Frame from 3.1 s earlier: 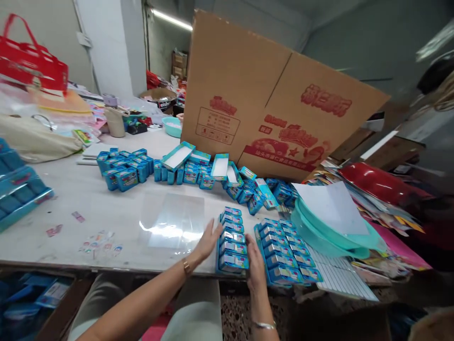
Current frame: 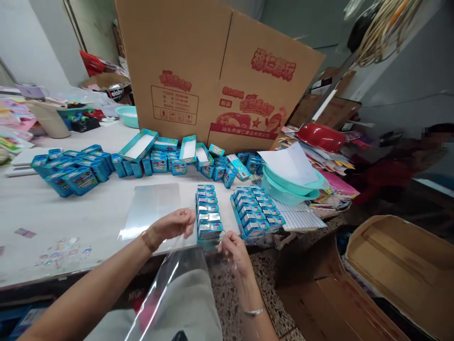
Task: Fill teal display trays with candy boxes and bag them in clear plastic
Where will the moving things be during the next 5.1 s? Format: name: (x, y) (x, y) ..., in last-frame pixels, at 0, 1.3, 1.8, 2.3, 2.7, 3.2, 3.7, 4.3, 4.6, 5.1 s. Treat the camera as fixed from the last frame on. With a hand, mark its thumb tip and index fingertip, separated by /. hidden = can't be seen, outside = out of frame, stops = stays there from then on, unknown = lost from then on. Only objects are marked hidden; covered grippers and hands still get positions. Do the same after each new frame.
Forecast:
teal display tray of candy boxes: (209, 213) (212, 198) (207, 183) (206, 181) (205, 183) (206, 184) (210, 201) (208, 210) (208, 210) (208, 218)
clear plastic bag: (186, 289) (223, 204) (208, 164) (211, 162) (207, 176) (205, 182) (210, 203) (208, 215) stops
right hand: (222, 236)/(224, 245) (226, 188)/(222, 197) (215, 165)/(214, 171) (213, 171)/(212, 174) (211, 179)/(210, 184) (213, 188)/(213, 188) (214, 189)/(211, 193) (215, 183)/(212, 186) (212, 182)/(213, 188) (222, 189)/(219, 187)

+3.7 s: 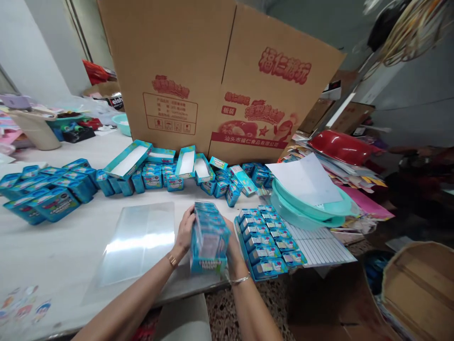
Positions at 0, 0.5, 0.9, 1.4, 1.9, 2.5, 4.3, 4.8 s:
teal display tray of candy boxes: (209, 237) (206, 247) (206, 247) (206, 258) (208, 256) (207, 255) hidden hidden
clear plastic bag: (209, 239) (206, 256) (206, 254) (206, 258) (207, 252) (207, 255) hidden hidden
left hand: (197, 215)/(198, 208) (200, 208)/(199, 208) (199, 207)/(199, 210) (189, 215)/(185, 208) (206, 301)/(191, 267) (201, 319)/(176, 264) unknown
right hand: (214, 219)/(211, 222) (216, 209)/(213, 211) (212, 206)/(213, 213) (225, 216)/(221, 211) (234, 262)/(222, 246) (240, 251)/(226, 239) unknown

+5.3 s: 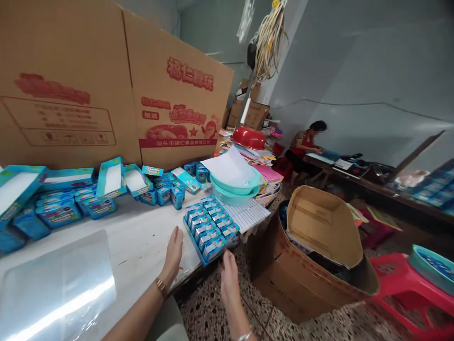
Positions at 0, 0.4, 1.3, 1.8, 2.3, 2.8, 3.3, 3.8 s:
teal display tray of candy boxes: (204, 233) (201, 237) (166, 254) stops
clear plastic bag: (58, 289) (58, 289) (58, 312) (35, 314) (21, 319) outside (154, 320) outside
left hand: (181, 223)/(180, 219) (184, 204)/(192, 211) (64, 311)/(55, 316) (55, 306)/(51, 315) (2, 302)/(25, 293) (60, 311)/(79, 292) (108, 273)/(111, 271) (135, 288)/(134, 300)
right hand: (229, 252)/(226, 249) (214, 264)/(216, 256) outside (68, 325)/(77, 328) (38, 301)/(37, 307) outside (191, 340)/outside (240, 294)/(220, 283)

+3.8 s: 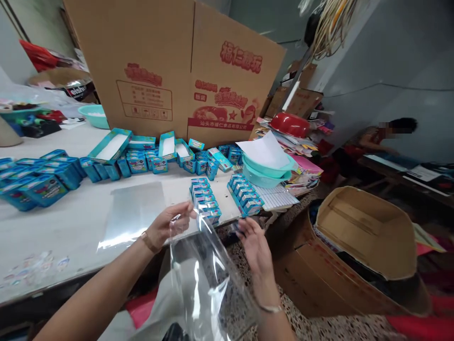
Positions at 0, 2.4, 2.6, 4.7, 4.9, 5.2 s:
teal display tray of candy boxes: (204, 201) (200, 182) (200, 182) (213, 197) (209, 194) (202, 196)
clear plastic bag: (209, 279) (200, 154) (201, 155) (203, 180) (191, 176) (193, 187)
left hand: (191, 203)/(190, 210) (190, 166)/(190, 173) (192, 171)/(190, 178) (186, 181)/(190, 184) (183, 183)/(188, 186) (183, 188)/(187, 187)

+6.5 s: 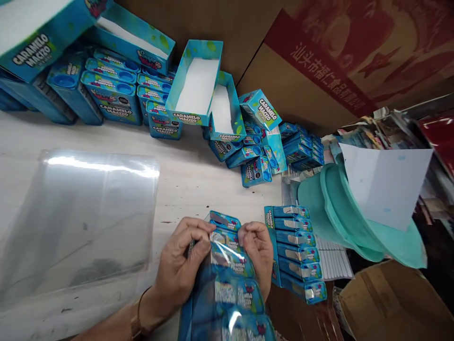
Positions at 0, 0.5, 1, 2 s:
teal display tray of candy boxes: (228, 284) (242, 209) (233, 206) (217, 258)
clear plastic bag: (228, 292) (243, 201) (234, 200) (212, 267)
left hand: (205, 237)/(210, 248) (209, 185)/(209, 193) (209, 195)/(199, 202) (226, 202)/(222, 194)

